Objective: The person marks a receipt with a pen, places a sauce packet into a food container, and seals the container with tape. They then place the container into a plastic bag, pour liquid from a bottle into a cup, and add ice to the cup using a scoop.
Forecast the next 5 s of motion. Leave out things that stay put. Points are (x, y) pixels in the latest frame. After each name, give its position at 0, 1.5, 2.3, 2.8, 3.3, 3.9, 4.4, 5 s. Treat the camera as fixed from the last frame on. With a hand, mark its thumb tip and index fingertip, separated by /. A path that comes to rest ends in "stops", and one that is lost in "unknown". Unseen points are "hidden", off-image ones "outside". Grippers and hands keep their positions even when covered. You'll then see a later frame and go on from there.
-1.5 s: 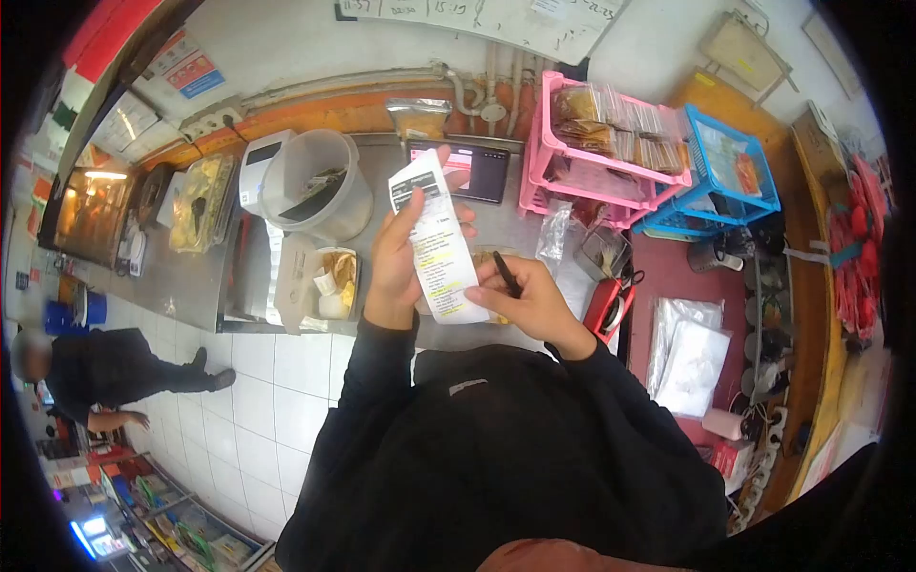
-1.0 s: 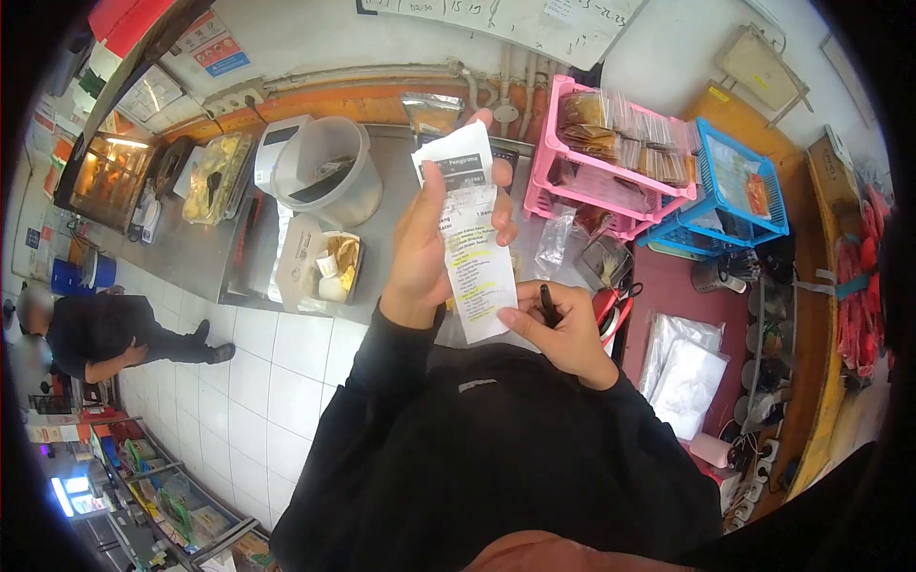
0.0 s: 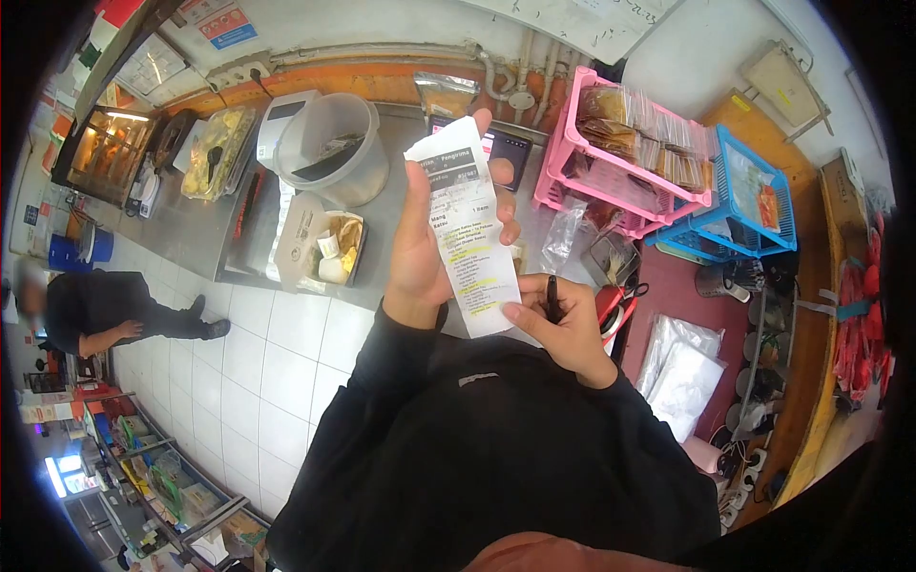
white printed receipt: (469, 229) (481, 225) (475, 232) (477, 239) (479, 247) (449, 255) (320, 254) (282, 261)
black pen: (552, 299) (558, 299) (565, 304) (555, 324) (550, 333) (556, 325) (621, 156) (611, 115)
left hand: (391, 160)/(478, 119) (412, 186)/(519, 183) (409, 195)/(496, 153) (406, 207)/(496, 163) (408, 221)/(508, 197) (381, 230)/(479, 202) (265, 243)/(299, 199) (238, 253)/(265, 216)
right hand: (510, 309)/(502, 289) (512, 308)/(511, 289) (528, 317)/(523, 300) (517, 336)/(522, 339) (510, 343)/(522, 348) (518, 325)/(510, 318) (597, 149)/(595, 139) (608, 121)/(617, 118)

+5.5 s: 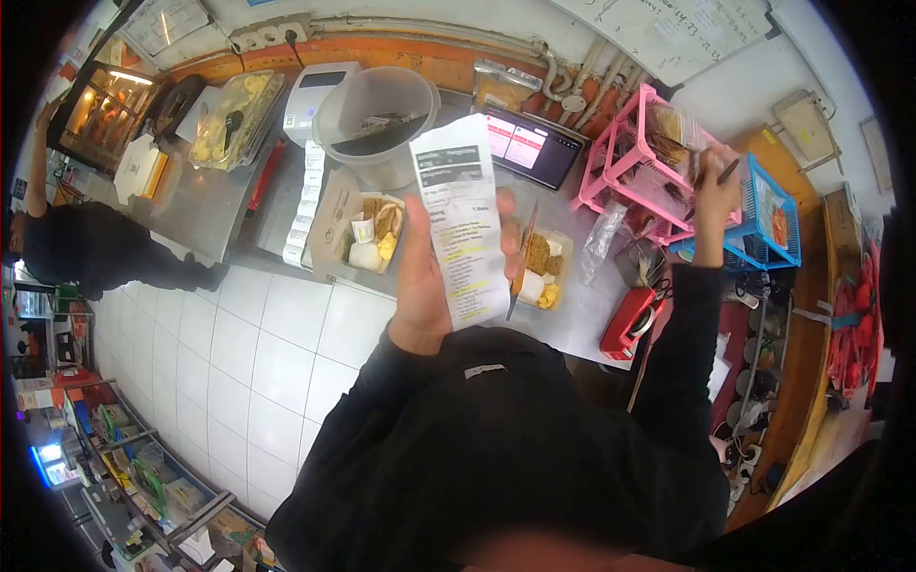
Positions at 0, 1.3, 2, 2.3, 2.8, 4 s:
white printed receipt: (464, 225) (502, 234) (487, 233) (482, 234) (476, 239) (483, 241)
black pen: (727, 172) (644, 275) (630, 277) (616, 275) (591, 260) (658, 299)
brown sauce packet: hidden hidden (631, 239) (612, 234) (555, 230) hidden
left hand: (395, 196)/(488, 180) (441, 197)/(533, 169) (423, 196)/(520, 189) (417, 196)/(512, 191) (408, 203)/(510, 198) (412, 210)/(516, 196)
right hand: (709, 153)/(706, 149) (641, 241)/(643, 232) (632, 237)/(624, 239) (611, 238)/(612, 229) (564, 235)/(562, 222) (721, 309)/(637, 283)

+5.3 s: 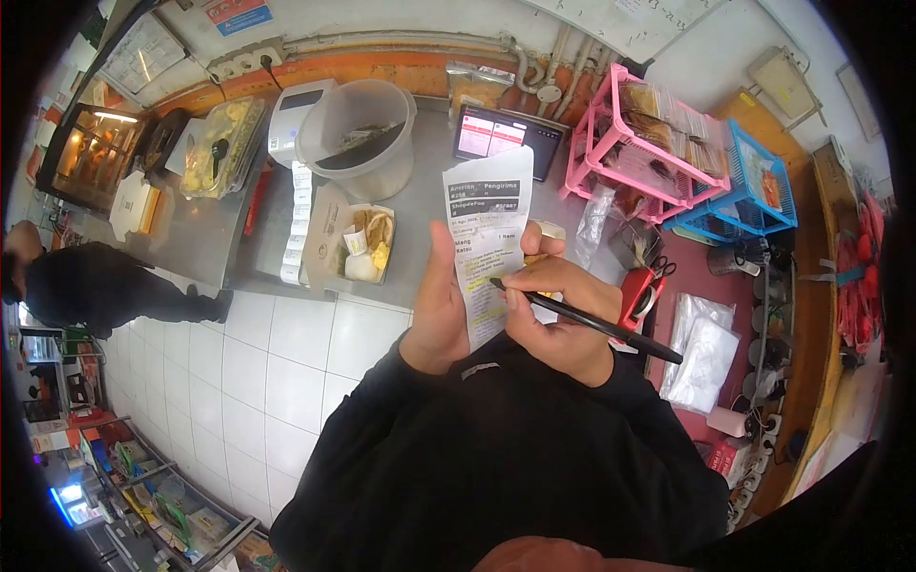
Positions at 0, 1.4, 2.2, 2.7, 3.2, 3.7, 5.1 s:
white printed receipt: (487, 246) (452, 228) (477, 201) (490, 210) (476, 209) (482, 202) (491, 231)
black pen: (587, 319) (566, 310) (610, 302) (594, 305) (600, 305) (604, 325) (673, 199)
left hand: (419, 220)/(525, 218) (394, 196)/(480, 179) (412, 202)/(518, 188) (424, 211)/(527, 192) (417, 207)/(513, 186) (424, 199)/(518, 179) (457, 243)/(495, 203)
right hand: (514, 291)/(518, 281) (505, 310)/(545, 279) (562, 284)/(555, 254) (523, 283)/(518, 266) (526, 291)/(525, 279) (524, 309)/(524, 295) (649, 205)/(644, 203)

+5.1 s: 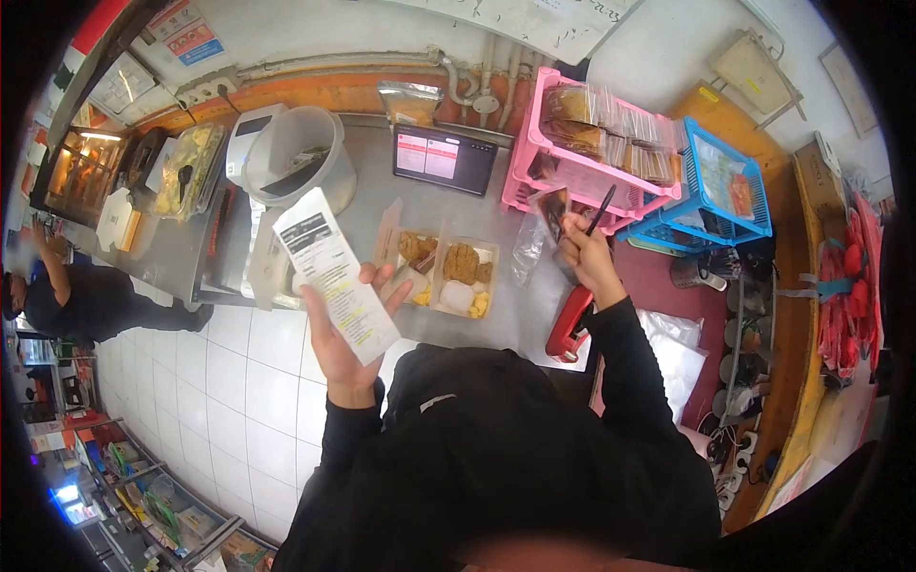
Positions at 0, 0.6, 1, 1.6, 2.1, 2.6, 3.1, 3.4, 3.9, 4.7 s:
white printed receipt: (334, 275) (376, 236) (377, 228) (342, 222) (410, 231) (389, 245) (370, 246) (320, 240) (323, 266) (390, 272)
black pen: (598, 214) (538, 246) (533, 261) (543, 263) (558, 269) (523, 287) (506, 290) (522, 250) (503, 350) (535, 311)
dark brown sauce packet: (552, 210) (482, 252) (463, 275) (449, 273) (480, 269) (470, 276) (454, 298) (480, 254) (476, 268) (476, 268)
left hand: (300, 288)/(340, 247) (421, 274)/(405, 238) (448, 276)/(410, 221) (432, 271)/(390, 217) (473, 306)/(444, 233) (444, 294)/(417, 242) (442, 291)/(406, 236) (346, 271)/(349, 228) (288, 292)/(336, 233) (328, 288)/(416, 230)
right hand: (569, 222)/(563, 220) (506, 257)/(486, 251) (475, 288)/(465, 273) (484, 300)/(479, 280) (488, 286)/(488, 283) (466, 301)/(469, 292) (455, 332)/(457, 317) (483, 268)/(483, 256) (505, 360)/(517, 364) (518, 310)/(509, 323)

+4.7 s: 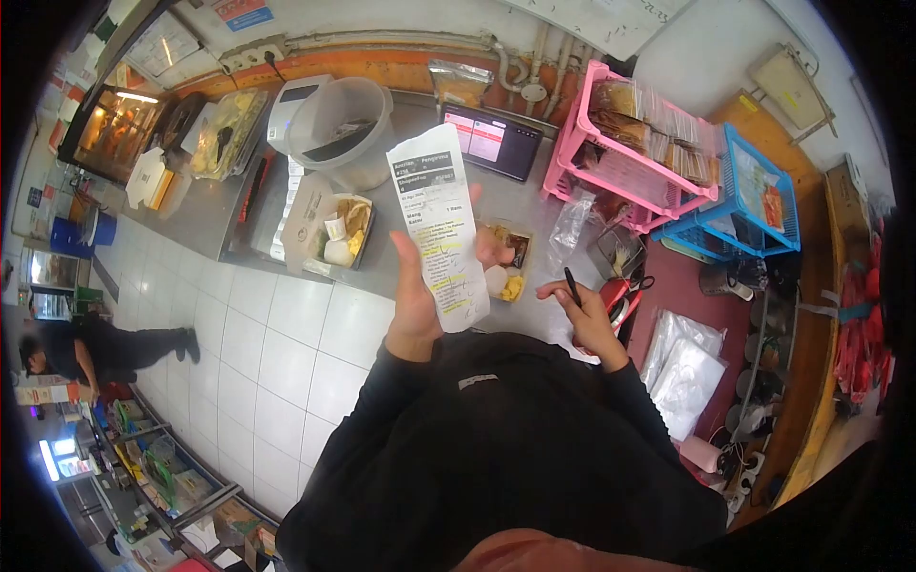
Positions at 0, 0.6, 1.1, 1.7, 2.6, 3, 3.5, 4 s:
white printed receipt: (441, 229) (507, 220) (526, 222) (413, 194) (493, 222) (524, 224) (536, 197) (506, 227)
black pen: (574, 290) (562, 327) (574, 333) (666, 299) hidden hidden hidden hidden
food box with orange lid: (505, 265) (505, 265) (505, 265) (505, 265) hidden hidden (497, 256) (455, 277)
left hand: (382, 230)/(474, 187) (454, 203)/(549, 176) (480, 200)/(559, 169) (370, 188)/(439, 140) (446, 214)/(542, 180) (464, 220)/(546, 209) (492, 291)/(469, 281) (419, 277)/(421, 278)
right hand: (558, 287)/(547, 300) (519, 330)/(515, 324) (534, 323)/(524, 334) (655, 280)/(652, 290) (639, 271)/(637, 268) (543, 281)/(543, 276) (549, 234)/(550, 235) (551, 228)/(557, 217)

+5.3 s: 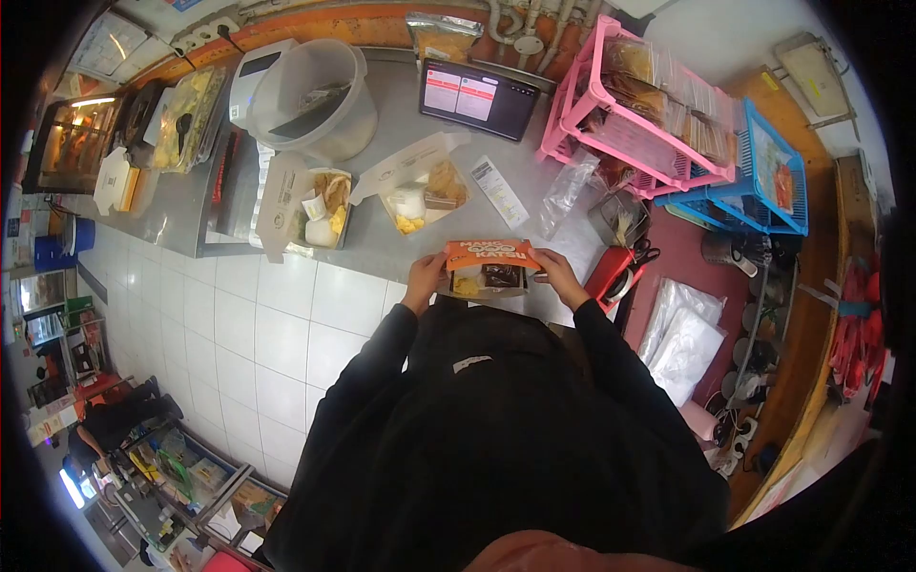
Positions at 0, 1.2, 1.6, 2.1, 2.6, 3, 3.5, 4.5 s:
food box with orange lid: (488, 266) (481, 272) (481, 272) (487, 276) (508, 283) (506, 287) (505, 288) (509, 257)
strip of clear tape: hidden hidden hidden hidden hidden hidden (617, 313) (518, 275)
left hand: (445, 251)/(451, 259) (472, 309)/(495, 277) (477, 307)/(496, 276) (471, 301)/(494, 295) (493, 308)/(525, 279) (483, 306)/(529, 261) (478, 310)/(522, 257) (509, 279)/(507, 217)
right hand: (532, 253)/(528, 251) (492, 313)/(485, 263) (491, 314)/(489, 259) (483, 317)/(482, 276) (509, 316)/(523, 281) (581, 306)/(581, 302) (619, 310)/(613, 314) (525, 279)/(538, 307)

